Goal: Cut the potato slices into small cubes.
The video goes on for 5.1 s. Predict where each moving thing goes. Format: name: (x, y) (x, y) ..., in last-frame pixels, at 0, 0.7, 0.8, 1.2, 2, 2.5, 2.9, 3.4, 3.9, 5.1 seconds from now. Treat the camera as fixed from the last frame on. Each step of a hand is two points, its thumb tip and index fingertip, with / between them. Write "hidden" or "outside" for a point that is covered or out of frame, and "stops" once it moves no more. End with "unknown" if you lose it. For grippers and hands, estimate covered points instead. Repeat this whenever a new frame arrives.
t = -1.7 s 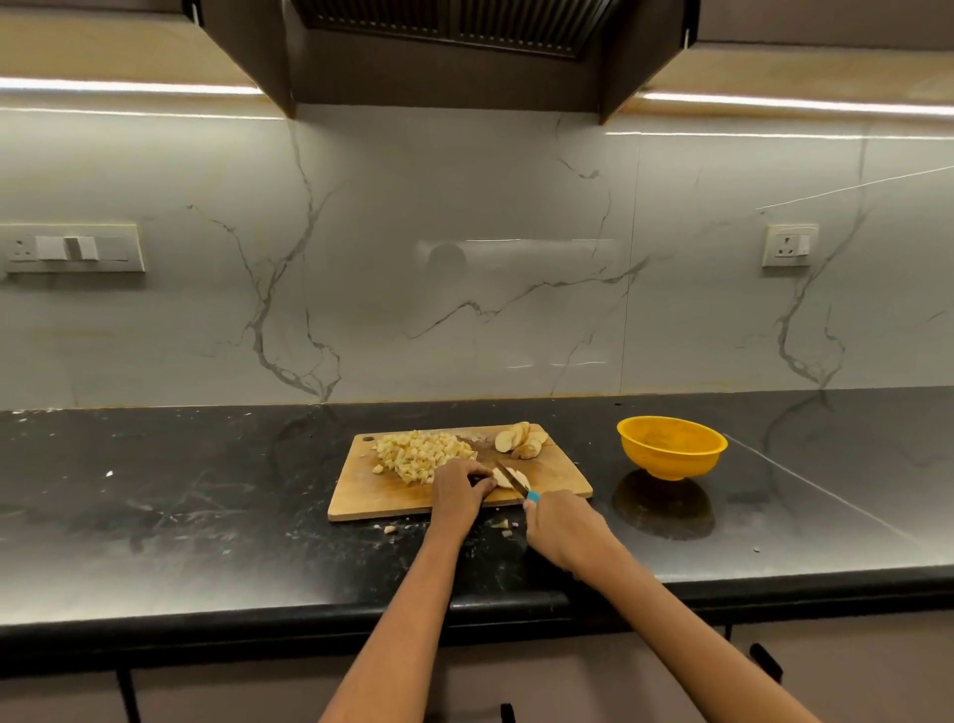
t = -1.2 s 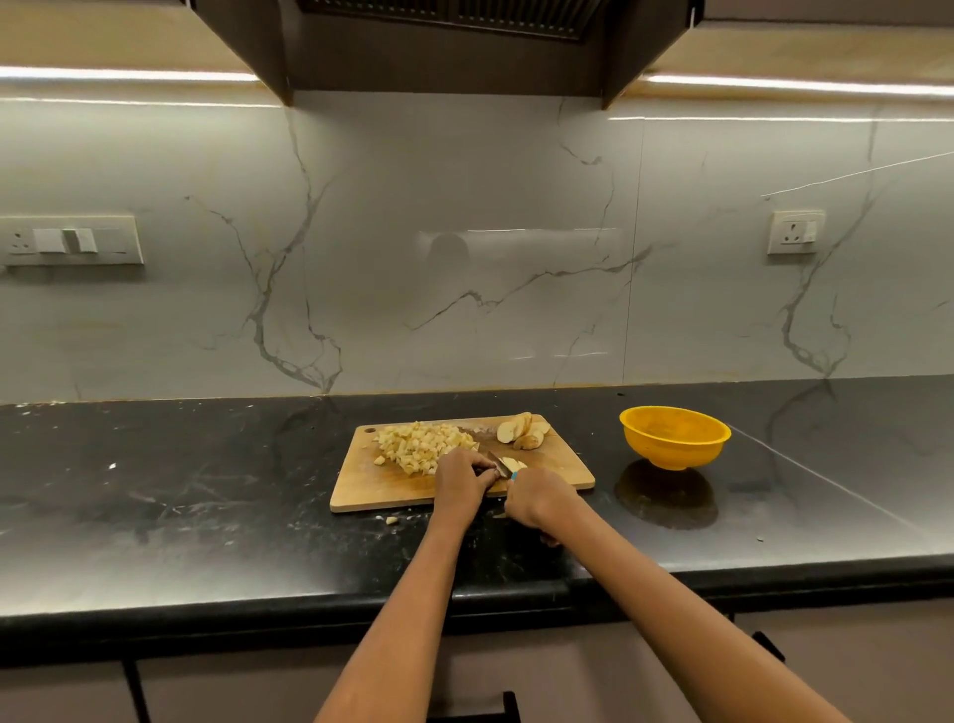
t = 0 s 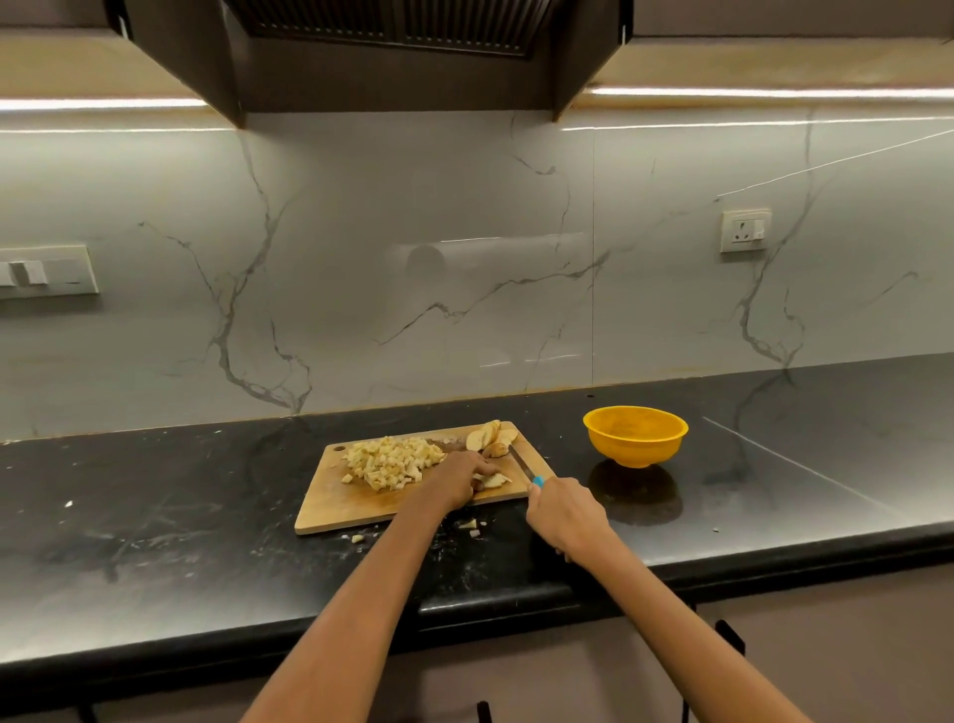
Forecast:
knife with blue handle: (535, 480) (525, 479) (523, 485) (513, 484) (515, 487) (497, 482) (524, 502) (504, 490) stops
left hand: (468, 483)/(495, 469) (488, 477)/(488, 484) (487, 476)/(488, 489) (490, 479)/(488, 493) (487, 478)/(486, 473) (488, 480)/(489, 493) (488, 476)/(485, 476) (479, 476)/(478, 467) (482, 474)/(478, 467) (472, 468)/(470, 464)
right hand: (532, 481)/(547, 495) (527, 492)/(536, 501) (524, 495)/(537, 508) (516, 499)/(527, 519) (513, 491)/(529, 501) (503, 500)/(507, 501) (532, 515)/(539, 514) (505, 497)/(519, 513) (517, 518)/(520, 516) (515, 505)/(522, 503)

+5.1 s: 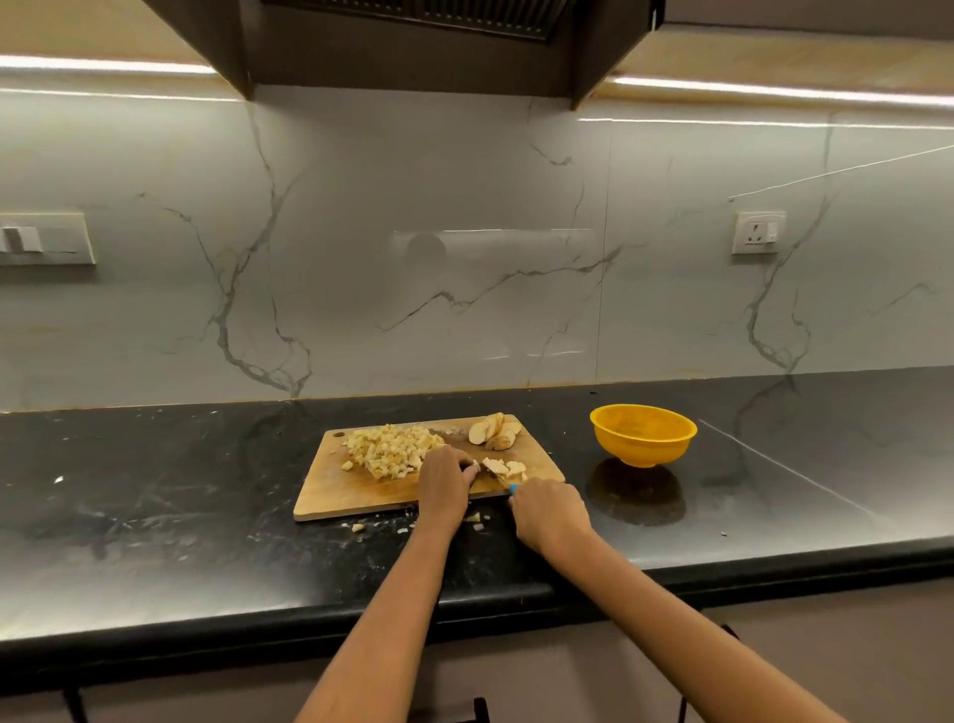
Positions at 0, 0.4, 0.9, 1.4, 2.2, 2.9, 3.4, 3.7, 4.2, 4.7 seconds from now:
knife with blue handle: (510, 487) (506, 479) (489, 476) (471, 465) (487, 419) (481, 422) (521, 393) (537, 390) stops
wide potato slice: (502, 468) (502, 468) (476, 462) (452, 464) (457, 454) (444, 446) hidden hidden hidden hidden
left hand: (476, 460)/(474, 456) (441, 452)/(444, 434) (479, 470)/(467, 466) (467, 473)/(453, 455) (485, 450)/(480, 447) (440, 409)/(443, 407) (448, 427)/(447, 422) (470, 431)/(464, 427) (477, 424)/(481, 401) (477, 416)/(479, 401)
right hand: (520, 500)/(526, 498) (506, 481)/(522, 490) (494, 490)/(493, 510) (473, 477)/(475, 500) (488, 412)/(485, 442) (479, 410)/(483, 441) (518, 387)/(509, 414) (532, 383)/(522, 411) stops

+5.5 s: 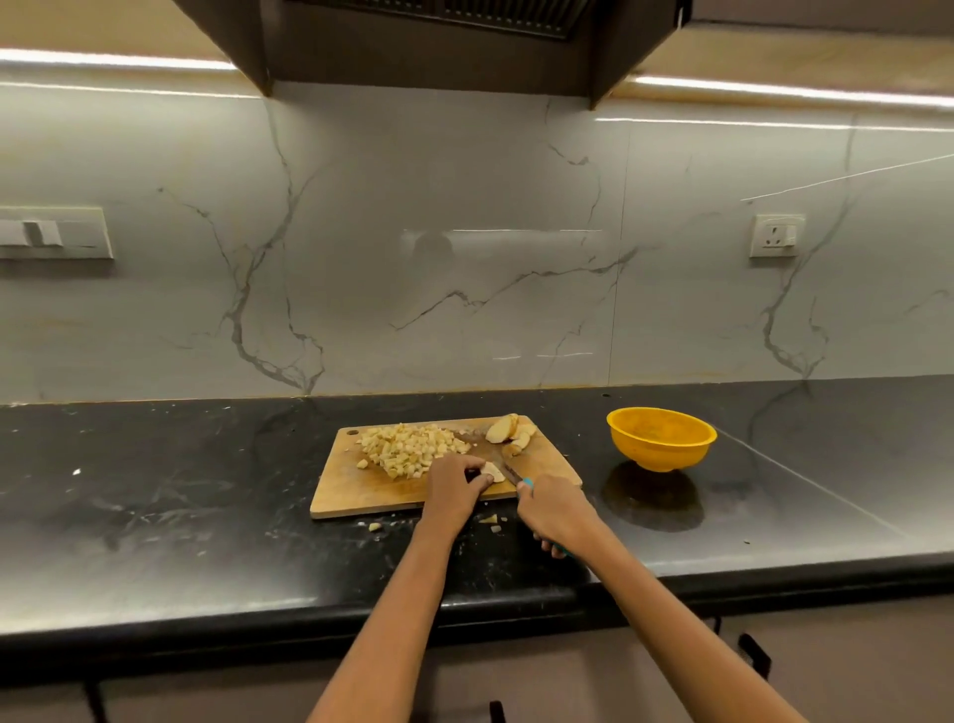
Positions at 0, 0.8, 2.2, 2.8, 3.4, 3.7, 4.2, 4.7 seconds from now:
knife with blue handle: (523, 482) (529, 509) (537, 506) (512, 487) (523, 503) (544, 483) (551, 478) (540, 480)
pale potato slice: (492, 473) (493, 472) (494, 472) (493, 469) (495, 470) (495, 470) (515, 475) (509, 473)
left hand: (491, 472)/(482, 457) (492, 472)/(483, 455) (485, 468)/(480, 459) (480, 466)/(479, 458) (479, 463)/(477, 456) (469, 473)/(499, 441) (520, 478)/(510, 468) (502, 473)/(500, 458)
right hand: (522, 478)/(530, 516) (535, 533)/(538, 531) (536, 515)/(548, 518) (510, 496)/(518, 507) (526, 514)/(539, 513) (544, 488)/(553, 501) (552, 485)/(560, 495) (547, 495)/(552, 498)

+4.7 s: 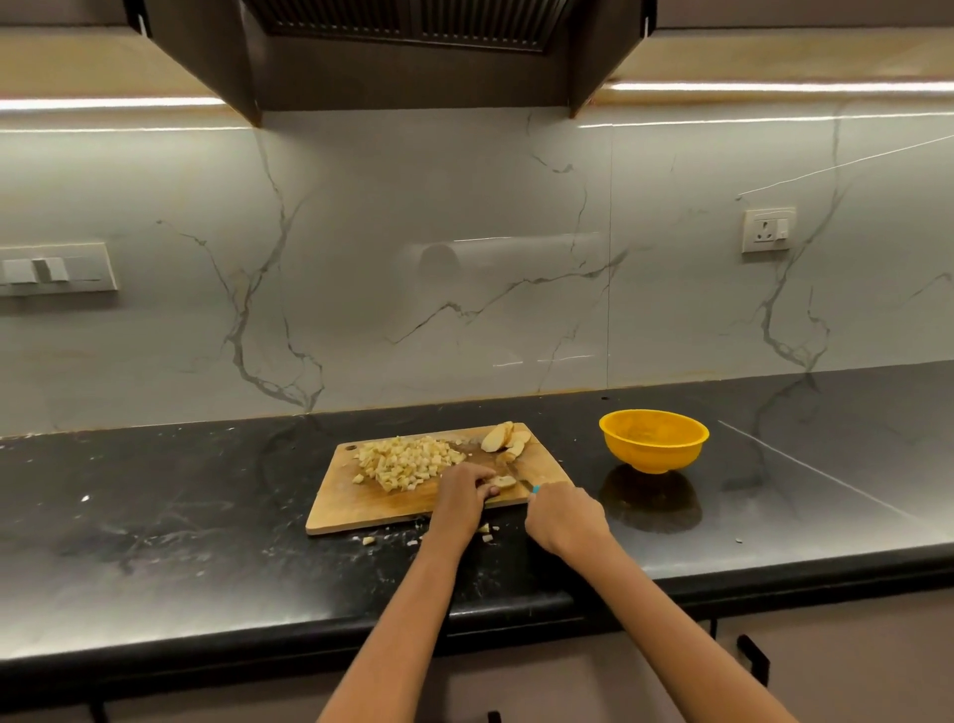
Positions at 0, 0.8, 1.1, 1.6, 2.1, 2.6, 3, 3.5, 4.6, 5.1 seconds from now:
knife with blue handle: (532, 487) (513, 485) (529, 496) (519, 498) (513, 499) (524, 496) (514, 503) (507, 491) (482, 499) (474, 456)
pale potato slice: (502, 482) (503, 482) (506, 483) (502, 482) (504, 484) (506, 480) (506, 481) (513, 479) (471, 477) (446, 485)
left hand: (495, 482)/(493, 467) (500, 480)/(498, 478) (499, 479)/(496, 477) (491, 482)/(492, 474) (492, 483)/(491, 477) (482, 484)/(480, 475) (486, 483)/(482, 475) (490, 477)/(488, 473) (412, 472)/(414, 459) (454, 481)/(457, 464)
right hand: (539, 502)/(545, 505) (523, 507)/(523, 505) (541, 509)/(544, 506) (517, 500)/(530, 512) (525, 522)/(525, 517) (524, 506)/(536, 512) (514, 510)/(523, 515) (510, 518)/(516, 514) (490, 511)/(493, 514) (468, 454)/(481, 468)

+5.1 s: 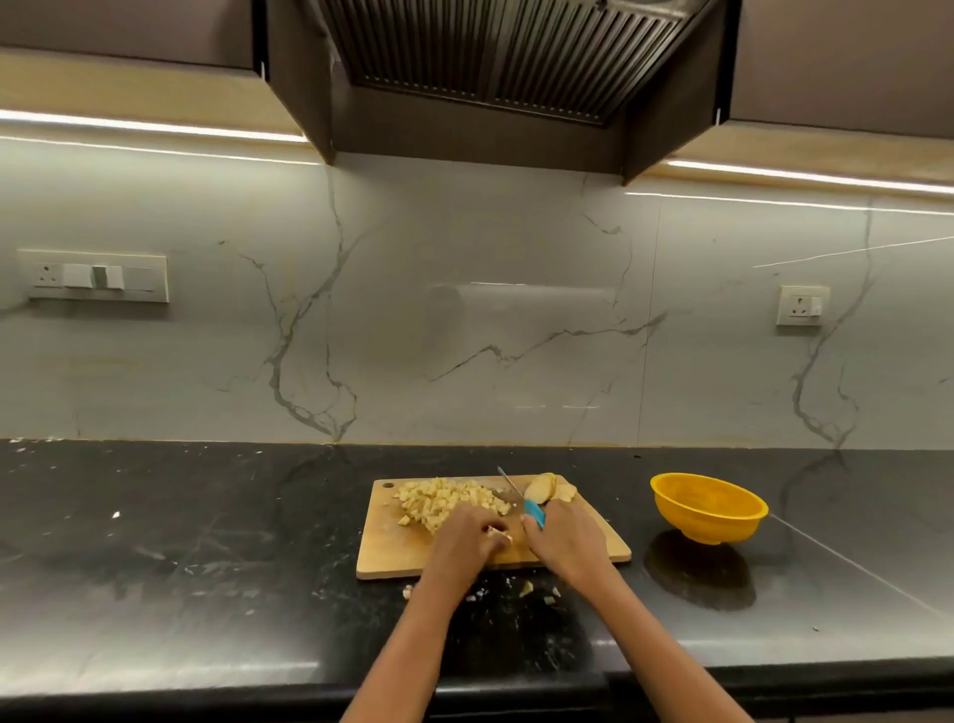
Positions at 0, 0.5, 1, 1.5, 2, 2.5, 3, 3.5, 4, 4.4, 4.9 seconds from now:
knife with blue handle: (531, 507) (530, 462) (535, 456) (578, 454) (568, 453) (570, 454) (575, 483) (588, 533) (572, 537) (566, 529) (583, 563)
pale potato slice: (501, 535) (498, 503) (495, 503) hidden hidden hidden hidden hidden hidden hidden hidden
left hand: (508, 531)/(510, 514) (493, 473)/(492, 466) (466, 472)/(482, 466) (483, 481)/(487, 475) (557, 505)/(565, 502) (528, 506)/(538, 507) (540, 519)/(539, 508) stops
right hand: (526, 505)/(537, 521) (526, 467)/(535, 444) (533, 459)/(543, 448) (568, 457)/(577, 478) (562, 456)/(572, 476) (562, 457)/(570, 476) (567, 479)/(570, 502) (583, 529)/(598, 561) (568, 537)/(587, 574) (571, 540)/(584, 579) (590, 585)/(596, 585)

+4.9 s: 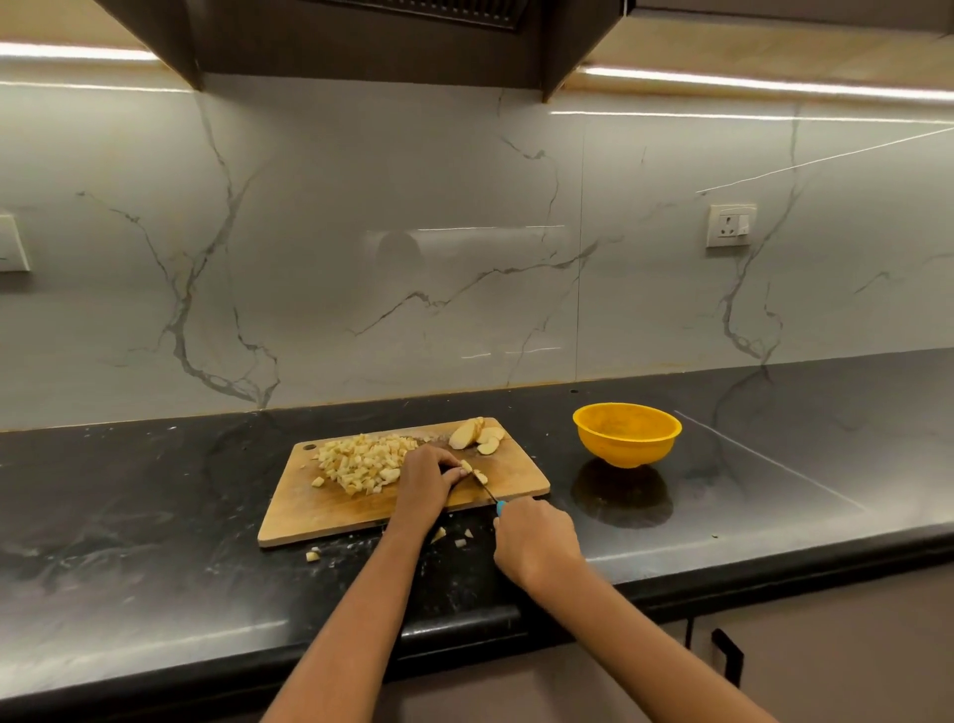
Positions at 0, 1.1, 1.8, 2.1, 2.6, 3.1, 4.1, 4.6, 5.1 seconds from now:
knife with blue handle: (498, 504) (510, 494) (521, 511) (497, 495) (503, 501) (536, 476) (544, 492) (501, 487) (508, 415)
small potato slice with peel: (473, 471) (482, 474) (483, 473) (478, 471) (479, 471) (494, 473) (492, 473) (467, 475) (434, 464)
left hand: (465, 466)/(462, 460) (472, 473)/(472, 463) (472, 473)/(472, 467) (469, 469)/(469, 462) (457, 459)/(461, 454) (488, 464)/(494, 454) (477, 458)/(481, 452) (429, 461)/(437, 436) (439, 457)/(436, 457)
right hand: (503, 525)/(512, 523) (502, 496)/(522, 516) (512, 516)/(531, 527) (492, 501)/(509, 510) (500, 505)/(517, 516) (527, 476)/(543, 493) (537, 503)/(554, 510) (504, 505)/(507, 524) (501, 414)/(501, 439)

